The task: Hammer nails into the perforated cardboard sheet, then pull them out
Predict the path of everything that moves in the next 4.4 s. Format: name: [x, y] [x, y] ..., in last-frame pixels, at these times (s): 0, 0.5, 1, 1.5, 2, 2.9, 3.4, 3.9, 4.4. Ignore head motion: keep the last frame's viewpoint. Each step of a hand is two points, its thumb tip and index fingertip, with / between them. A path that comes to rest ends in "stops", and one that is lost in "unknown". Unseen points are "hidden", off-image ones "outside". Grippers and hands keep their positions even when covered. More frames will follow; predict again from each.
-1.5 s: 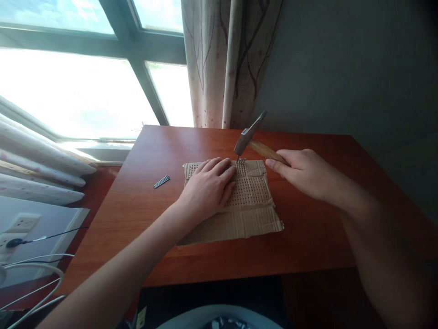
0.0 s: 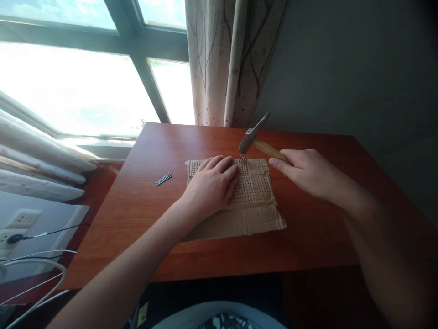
wooden-handled hammer: [270, 152] [264, 153] [297, 152] [344, 149] [335, 155] [335, 162] [348, 164] [347, 166] [351, 170]
steel nail: hidden hidden hidden hidden hidden hidden [167, 177] [187, 162] [239, 151]
left hand: [236, 180]/[241, 170] [237, 181]/[240, 170] [236, 181]/[240, 170] [236, 181]/[240, 170] [209, 164]/[210, 143] [165, 180]/[166, 181] [167, 180]/[167, 182] [188, 170]/[188, 166] [239, 155]/[238, 155]

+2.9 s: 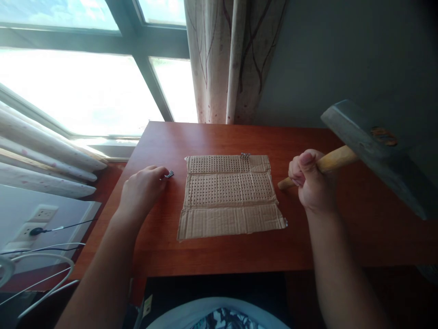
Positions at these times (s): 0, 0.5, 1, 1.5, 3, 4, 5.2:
wooden-handled hammer: [341, 157] [356, 159] [355, 162] [359, 166] [343, 160] [268, 141] [274, 140]
steel nail: hidden [169, 174] [185, 159] [239, 147] stops
left hand: [167, 177]/[168, 178] [169, 177]/[169, 179] [186, 167]/[187, 163] [239, 152]/[239, 151] [237, 154]/[239, 153] stops
right hand: [301, 154]/[308, 175] [313, 153]/[316, 177] [312, 155]/[318, 178] [314, 156]/[320, 178] [303, 152]/[309, 176] [273, 149]/[290, 163] [277, 150]/[290, 163]

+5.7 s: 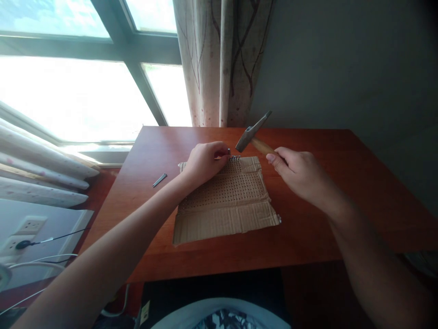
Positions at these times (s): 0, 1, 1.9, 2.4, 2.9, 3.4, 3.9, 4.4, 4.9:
wooden-handled hammer: [265, 149] [259, 143] [265, 146] [265, 147] [264, 146] [264, 140] [254, 147] [258, 146] [266, 154]
right hand: [268, 157]/[279, 169] [261, 151]/[270, 165] [254, 158]/[261, 157] [251, 157]/[260, 158] [254, 155]/[260, 159] [267, 149]/[278, 163] [259, 157]/[270, 167] [261, 156]/[273, 166] [253, 165]/[263, 167]

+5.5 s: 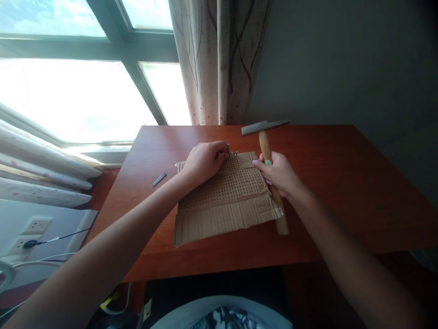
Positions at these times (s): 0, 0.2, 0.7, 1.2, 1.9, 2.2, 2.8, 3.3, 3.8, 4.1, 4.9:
wooden-handled hammer: [266, 152] [265, 151] [263, 138] [254, 141] [258, 132] [254, 137] [252, 142] [251, 141] [255, 137] [254, 142] [249, 144]
left hand: [225, 154]/[227, 157] [225, 155]/[227, 158] [224, 156]/[228, 157] [225, 156]/[228, 157] [227, 157]/[227, 158] [226, 157]/[227, 158] [226, 157]/[226, 155] [232, 178]/[231, 161] [231, 178]/[230, 162] [231, 179]/[229, 167] [230, 178]/[229, 167]
right hand: [252, 162]/[261, 163] [251, 162]/[261, 164] [264, 142]/[271, 160] [256, 146]/[271, 162] [257, 141]/[274, 157] [255, 145]/[268, 160] [253, 149]/[265, 162] [254, 148]/[266, 161] [256, 146]/[267, 159] [256, 149]/[268, 162] [250, 154]/[262, 163]

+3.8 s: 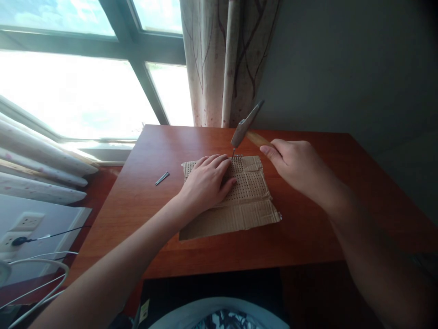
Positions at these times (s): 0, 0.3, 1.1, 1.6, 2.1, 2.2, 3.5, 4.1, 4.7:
wooden-handled hammer: [260, 141] [259, 146] [254, 148] [261, 143] [314, 135] [322, 140] [340, 152] [342, 155] [345, 157]
left hand: [236, 179]/[234, 163] [235, 180]/[233, 169] [235, 180]/[233, 169] [235, 180]/[233, 169] [235, 180]/[233, 168] [235, 180]/[233, 168] [162, 180]/[159, 178] [168, 177]/[165, 179] [169, 178]/[164, 184]
right hand: [261, 149]/[271, 162] [261, 152]/[272, 165] [255, 156]/[265, 166] [262, 151]/[274, 165] [292, 136]/[295, 157] [300, 136]/[300, 160] [308, 147]/[310, 173] [308, 149]/[312, 176] [309, 149]/[313, 176]

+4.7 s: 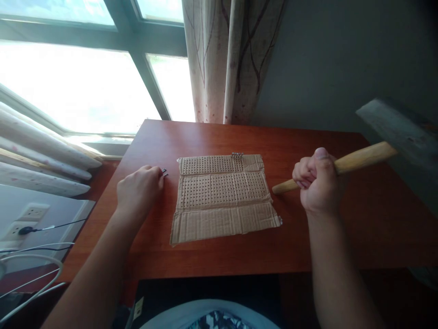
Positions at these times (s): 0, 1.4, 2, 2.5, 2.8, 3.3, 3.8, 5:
wooden-handled hammer: [359, 159] [360, 160] [359, 162] [359, 162] [354, 161] [330, 157] [313, 148] [255, 147]
steel nail: [162, 172] [229, 150] [229, 150] [229, 150] [229, 151] [229, 150] [229, 150] [229, 153]
left hand: [165, 176]/[160, 181] [228, 152]/[229, 153] [227, 151]/[229, 153] [227, 152]/[229, 151] [227, 153]/[230, 153] [227, 154]/[229, 154] stops
right hand: [317, 149]/[320, 180] [316, 150]/[318, 181] [316, 150]/[318, 181] [316, 150]/[317, 181] [313, 150]/[313, 181] [295, 151]/[299, 179] [286, 149]/[294, 174] [258, 157]/[276, 171]

